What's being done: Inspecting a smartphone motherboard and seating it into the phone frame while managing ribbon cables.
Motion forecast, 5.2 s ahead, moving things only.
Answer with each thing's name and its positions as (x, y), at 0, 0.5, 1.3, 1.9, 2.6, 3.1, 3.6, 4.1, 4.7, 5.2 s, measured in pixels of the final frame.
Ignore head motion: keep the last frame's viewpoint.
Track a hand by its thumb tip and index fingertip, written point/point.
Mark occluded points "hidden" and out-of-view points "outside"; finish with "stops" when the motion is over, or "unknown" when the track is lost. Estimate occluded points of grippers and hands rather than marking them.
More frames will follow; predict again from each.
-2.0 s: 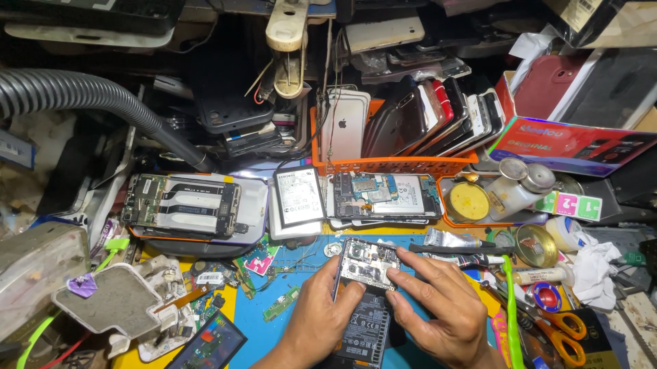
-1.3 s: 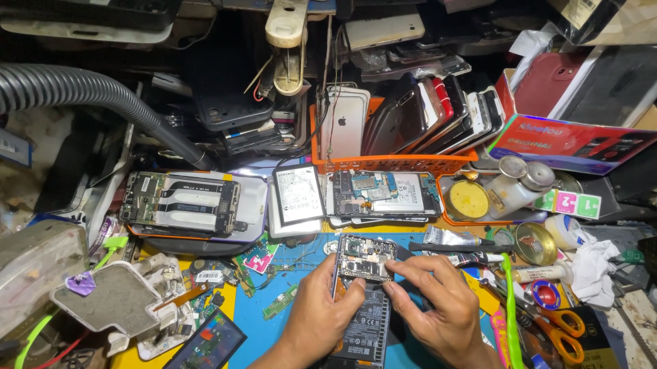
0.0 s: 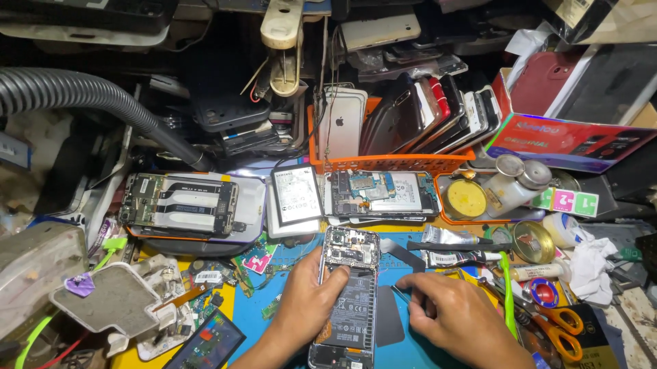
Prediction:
opened smartphone with motherboard and battery: (347, 300) (348, 300) (348, 297) (349, 298) (352, 295) (356, 297) (354, 294) (355, 295) (355, 295) (374, 311)
metal tweezers: (411, 303) (475, 267) (426, 270) (425, 271) (454, 285) (423, 308) (448, 298) (437, 279) (439, 274) (444, 274)
left hand: (346, 265)/(355, 262) (348, 267)/(357, 265) (346, 262)/(360, 252) (334, 256)/(336, 251) (334, 250)/(359, 247) (340, 252)/(364, 249) (337, 252)/(356, 262) (337, 253)/(359, 256) (338, 255)/(355, 266) (366, 284)/(356, 301)
right hand: (417, 307)/(400, 289) (498, 264)/(503, 247) (438, 268)/(428, 259) (439, 269)/(428, 262) (459, 283)/(451, 273) (413, 305)/(406, 295) (451, 296)/(445, 285) (449, 276)/(437, 268) (456, 269)/(444, 262) (419, 275)/(415, 248)

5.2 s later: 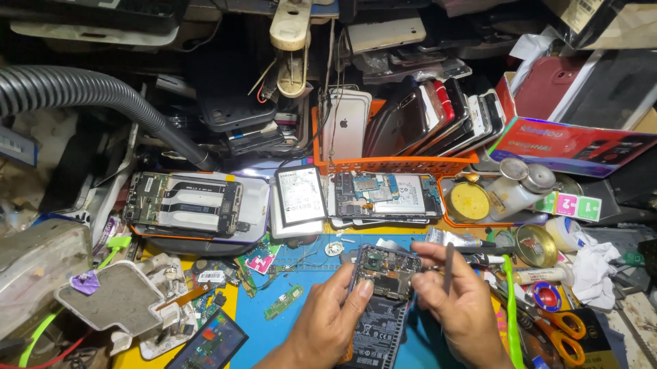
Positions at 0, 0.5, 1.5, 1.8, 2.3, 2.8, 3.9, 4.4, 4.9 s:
opened smartphone with motherboard and battery: (378, 311) (383, 314) (389, 323) (394, 328) (396, 332) (379, 314) (385, 316) (374, 307) (372, 306)
metal tweezers: (448, 275) (446, 276) (454, 288) (448, 290) (440, 290) (454, 272) (443, 278) (415, 289) (410, 292)
left hand: (370, 283)/(359, 300) (366, 289)/(379, 278) (381, 295)/(400, 290) (388, 308)/(384, 317) (390, 315)/(396, 311) (371, 285)/(375, 299) (379, 289)/(384, 302) (359, 271)/(372, 287) (359, 272)/(364, 288)
right hand: (423, 275)/(418, 248) (412, 280)/(411, 258) (418, 277)/(411, 277) (405, 294)/(400, 270) (396, 295)/(405, 291) (422, 279)/(410, 261) (397, 289)/(400, 261) (390, 301)/(384, 282) (388, 300)/(380, 286)

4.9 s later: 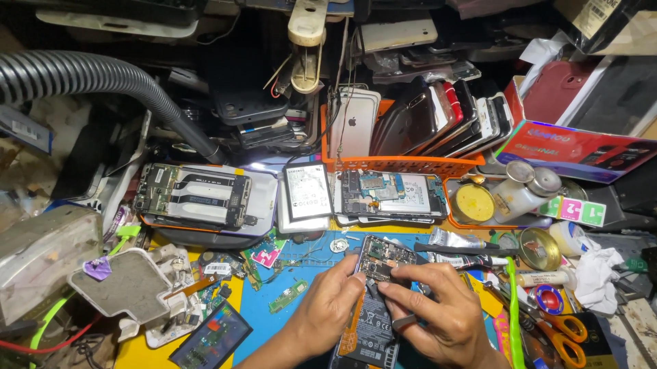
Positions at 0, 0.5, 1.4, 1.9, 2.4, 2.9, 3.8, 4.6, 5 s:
opened smartphone with motherboard and battery: (375, 304) (395, 323) (389, 315) (389, 318) (396, 320) (376, 302) (380, 286) (380, 305) (343, 237)
metal tweezers: (415, 291) (447, 296) (440, 283) (441, 279) (437, 286) (461, 268) (431, 305) stops
left hand: (362, 271)/(367, 287) (385, 301)/(379, 312) (379, 287)/(388, 294) (388, 311)/(390, 296) (396, 331)/(395, 296) (386, 298)/(385, 264) (367, 259)/(380, 256) (377, 295)/(387, 273) (318, 230)/(342, 215)
right hand: (391, 299)/(383, 285) (405, 295)/(402, 260) (401, 298)/(403, 263) (402, 291)/(400, 257) (391, 296)/(394, 256) (421, 267)/(415, 238) (400, 255)/(397, 219) (408, 269)/(394, 244) (389, 272)/(386, 243)

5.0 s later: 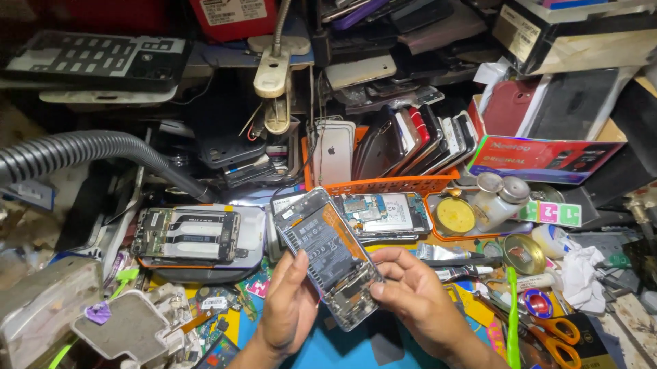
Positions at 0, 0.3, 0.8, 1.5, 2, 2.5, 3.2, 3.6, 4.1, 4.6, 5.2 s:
opened smartphone with motherboard and battery: (328, 258) (327, 276) (326, 273) (376, 293) (375, 302) (377, 297) (370, 292) (374, 295) (376, 295) (366, 295) (369, 297)
left hand: (302, 255)/(325, 238) (309, 257)/(333, 240) (307, 254)/(329, 235) (355, 294)/(366, 279) (364, 300)/(372, 284) (370, 301)/(373, 286) (364, 293)/(368, 278) (368, 298)/(371, 282) (370, 297)/(374, 275) (364, 289)/(358, 280) (356, 286)/(367, 271)
right hand: (375, 288)/(371, 261) (363, 295)/(355, 284) (365, 293)/(354, 275) (400, 259)/(407, 229) (392, 273)/(391, 242) (383, 276)/(387, 236) (392, 272)/(395, 220) (390, 270)/(396, 229) (390, 268)/(396, 229) (392, 278)/(385, 224) (389, 278)/(387, 228)

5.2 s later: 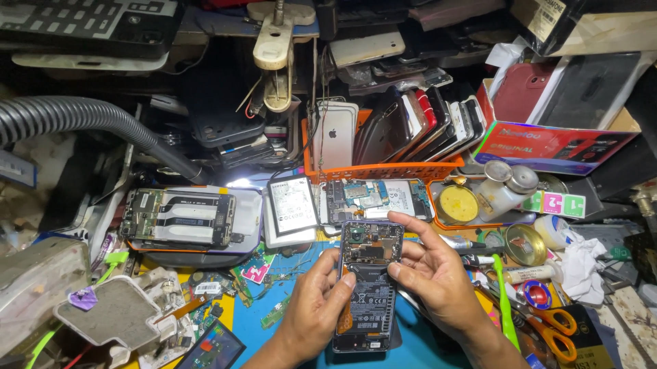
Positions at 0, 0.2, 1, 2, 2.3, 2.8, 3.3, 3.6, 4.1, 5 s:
left hand: (354, 275)/(366, 260) (355, 274)/(366, 266) (358, 276)/(356, 284) (361, 277)/(359, 284) (353, 273)/(353, 279) (356, 274)/(352, 284) (357, 276)/(353, 284) (357, 277)/(358, 280) (349, 268)/(352, 279) (346, 267)/(357, 268)
right hand: (389, 267)/(388, 216) (389, 268)/(389, 216) (372, 277)/(387, 217) (371, 266)/(380, 223) (384, 266)/(381, 215) (386, 264)/(383, 216) (386, 267)/(382, 216) (387, 265)/(384, 217) stops

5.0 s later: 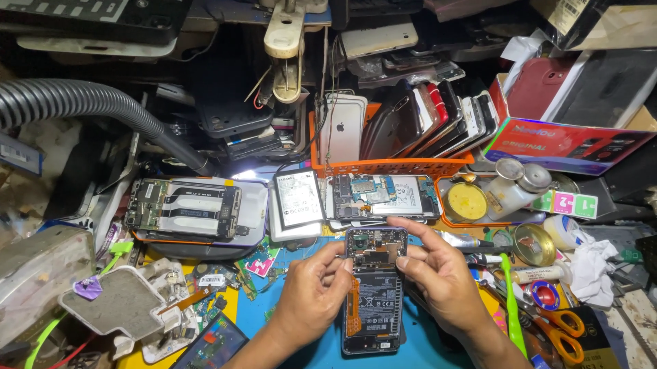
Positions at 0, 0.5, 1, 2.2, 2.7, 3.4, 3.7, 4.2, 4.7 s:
opened smartphone with motherboard and battery: (373, 291) (376, 296) (375, 297) (371, 297) (373, 298) (366, 277) (315, 230) (295, 235) (317, 247)
left hand: (353, 264)/(363, 266) (358, 270)/(365, 273) (357, 270)/(365, 274) (346, 266)/(347, 280) (348, 271)/(351, 280) (360, 279)/(371, 236) (317, 234)/(321, 201) (292, 237)/(302, 210) (303, 231)/(330, 227)
right hand: (398, 260)/(387, 220) (402, 254)/(389, 234) (401, 253)/(388, 234) (399, 268)/(382, 231) (402, 269)/(388, 239) (404, 252)/(395, 220) (410, 284)/(406, 254) (427, 330)/(416, 313) (529, 294)/(518, 282)

